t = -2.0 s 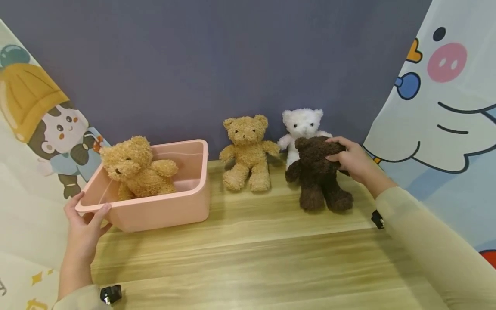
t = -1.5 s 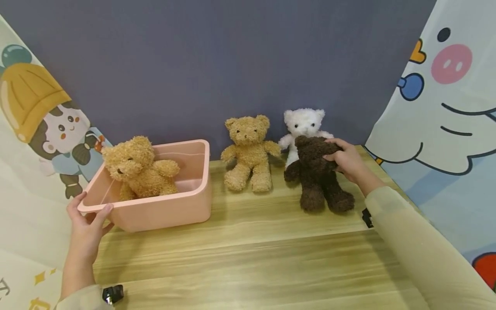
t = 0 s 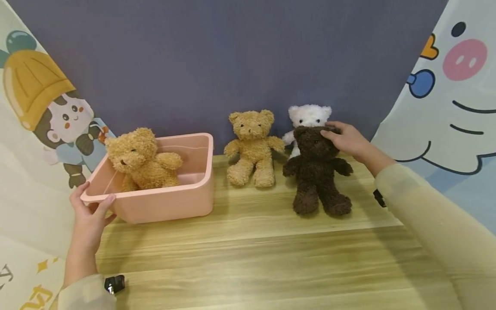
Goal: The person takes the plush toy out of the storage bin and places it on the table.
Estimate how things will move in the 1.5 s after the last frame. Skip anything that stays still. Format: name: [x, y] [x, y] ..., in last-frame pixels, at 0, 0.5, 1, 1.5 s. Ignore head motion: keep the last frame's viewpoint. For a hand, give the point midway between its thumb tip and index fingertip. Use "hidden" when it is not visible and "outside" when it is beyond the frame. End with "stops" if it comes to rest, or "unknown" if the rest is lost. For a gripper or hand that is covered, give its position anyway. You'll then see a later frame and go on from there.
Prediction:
right hand: [326, 124] [314, 118] [295, 110] [264, 103]

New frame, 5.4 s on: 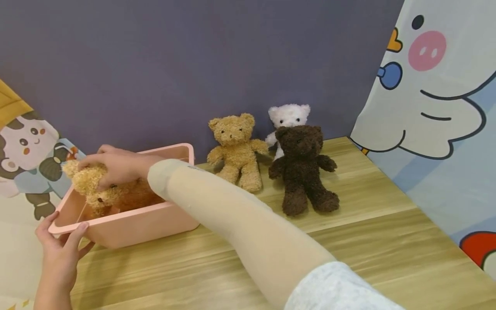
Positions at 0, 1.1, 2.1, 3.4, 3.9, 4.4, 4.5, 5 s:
golden tan teddy bear: [112, 188] [89, 172] [146, 162] [259, 176] [249, 185] [243, 190] stops
right hand: [83, 180] [68, 159] [181, 159] [266, 161] [248, 167] [246, 177] [245, 177] [243, 174]

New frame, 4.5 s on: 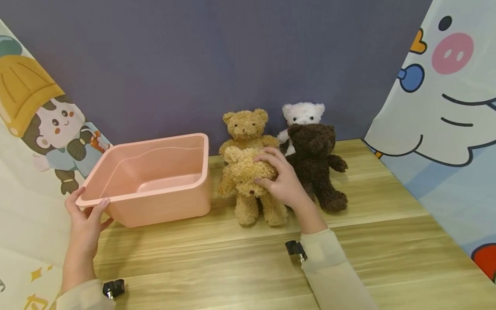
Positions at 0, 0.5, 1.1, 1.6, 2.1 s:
right hand: [255, 171] [253, 168] [253, 158] [255, 153] [261, 146]

